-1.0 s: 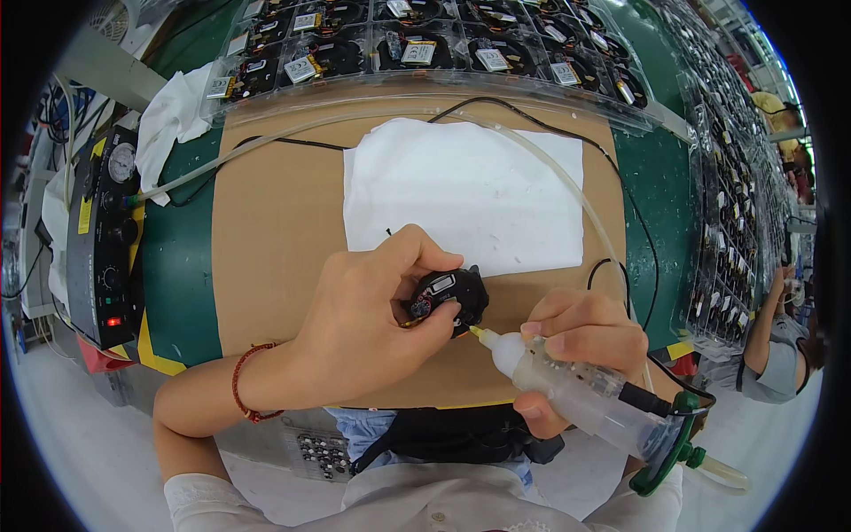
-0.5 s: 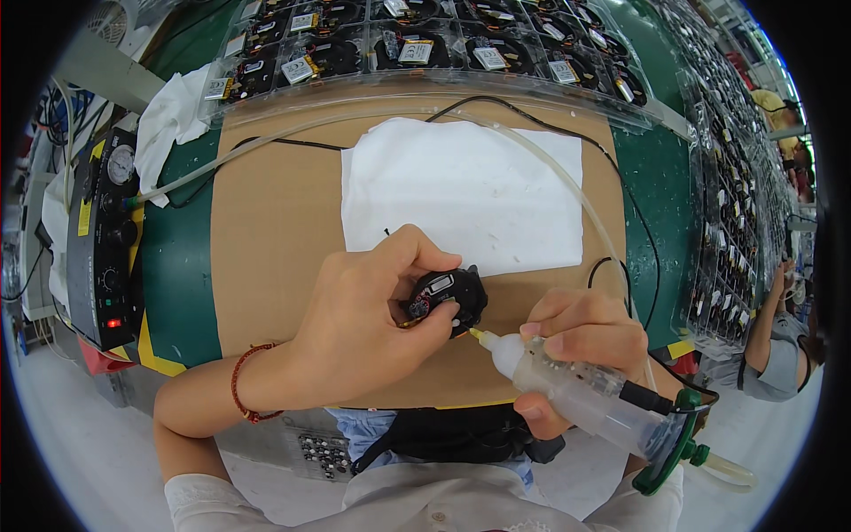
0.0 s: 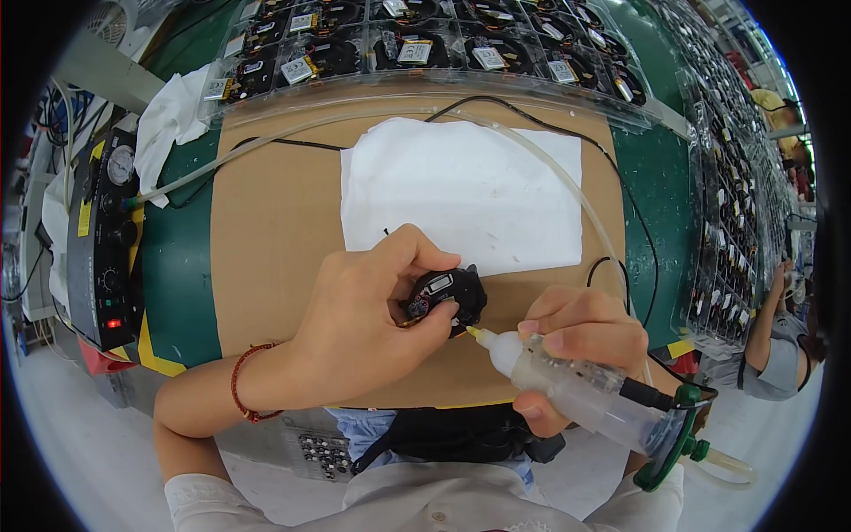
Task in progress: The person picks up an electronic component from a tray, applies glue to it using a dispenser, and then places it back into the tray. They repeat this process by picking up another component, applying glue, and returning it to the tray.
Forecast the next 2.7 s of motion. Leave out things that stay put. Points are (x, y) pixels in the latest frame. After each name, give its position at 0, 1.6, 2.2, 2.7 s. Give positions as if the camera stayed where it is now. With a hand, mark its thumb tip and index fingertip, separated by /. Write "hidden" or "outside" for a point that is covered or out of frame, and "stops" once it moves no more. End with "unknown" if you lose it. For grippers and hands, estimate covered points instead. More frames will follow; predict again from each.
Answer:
glue dispenser syringe with green cap: (588, 399) (594, 375) (602, 371) (601, 372)
right hand: (504, 406)/(550, 342) (508, 382)/(571, 311) (514, 377)/(579, 309) (513, 375)/(579, 304)

